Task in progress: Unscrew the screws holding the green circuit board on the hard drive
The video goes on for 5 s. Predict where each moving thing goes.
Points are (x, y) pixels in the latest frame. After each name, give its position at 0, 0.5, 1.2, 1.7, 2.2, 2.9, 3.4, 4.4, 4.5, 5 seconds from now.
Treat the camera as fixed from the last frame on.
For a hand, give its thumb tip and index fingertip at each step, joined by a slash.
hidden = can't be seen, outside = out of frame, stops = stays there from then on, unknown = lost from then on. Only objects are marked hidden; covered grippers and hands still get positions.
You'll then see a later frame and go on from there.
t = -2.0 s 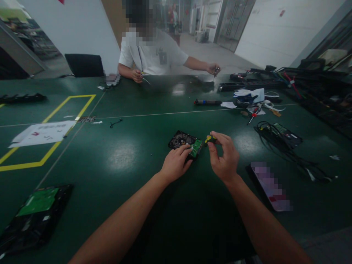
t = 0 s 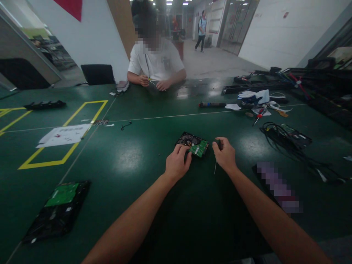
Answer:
yellow and black screwdriver: (218, 150) (226, 154) (214, 165) (211, 163) (211, 166) (224, 159) (227, 172) (224, 175) (223, 174) (221, 172)
tiny screw: (160, 154) (175, 155) (199, 156) (196, 159) (196, 161) hidden hidden hidden hidden hidden
left hand: (190, 153)/(190, 148) (160, 155)/(161, 153) (195, 153)/(197, 158) (195, 156)/(196, 163) (197, 157)/(196, 165) (195, 160)/(184, 149) (199, 163)/(186, 144) (198, 167)/(200, 154) stops
right hand: (214, 142)/(216, 139) (222, 144)/(221, 139) (199, 161)/(199, 158) (200, 161)/(197, 160) (201, 161)/(198, 163) (210, 141)/(211, 143) (207, 152)/(210, 155) (206, 155)/(205, 155) stops

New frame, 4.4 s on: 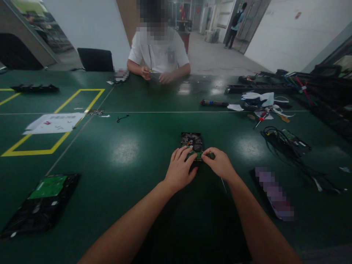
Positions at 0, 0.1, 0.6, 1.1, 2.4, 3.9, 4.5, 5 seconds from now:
yellow and black screwdriver: (221, 177) (221, 176) (219, 174) (218, 167) (219, 140) stops
left hand: (195, 167)/(199, 155) (195, 167)/(198, 154) (195, 166)/(199, 155) (195, 166)/(198, 154) (193, 156)/(198, 150) stops
right hand: (204, 155)/(204, 155) (204, 155)/(203, 155) (204, 155)/(203, 154) (211, 151)/(210, 148) (216, 147)/(226, 131) (215, 145)/(225, 132) (214, 145)/(220, 129) (210, 141)/(218, 135)

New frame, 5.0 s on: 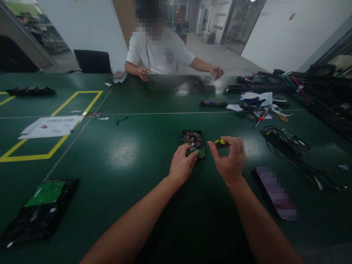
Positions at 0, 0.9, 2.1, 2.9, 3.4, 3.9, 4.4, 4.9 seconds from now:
left hand: (194, 157)/(198, 151) (195, 157)/(197, 150) (186, 149)/(187, 149) (192, 153)/(191, 149) (197, 158)/(196, 150) (195, 158)/(196, 150) stops
right hand: (211, 142)/(220, 136) (217, 143)/(225, 133) stops

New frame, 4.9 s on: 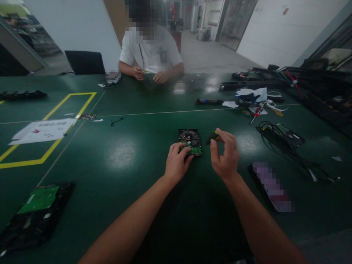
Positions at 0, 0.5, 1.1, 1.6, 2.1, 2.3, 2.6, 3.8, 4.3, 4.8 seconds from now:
right hand: (213, 142)/(217, 130) (211, 142)/(214, 129) (210, 140)/(211, 126) (212, 139)/(213, 127) stops

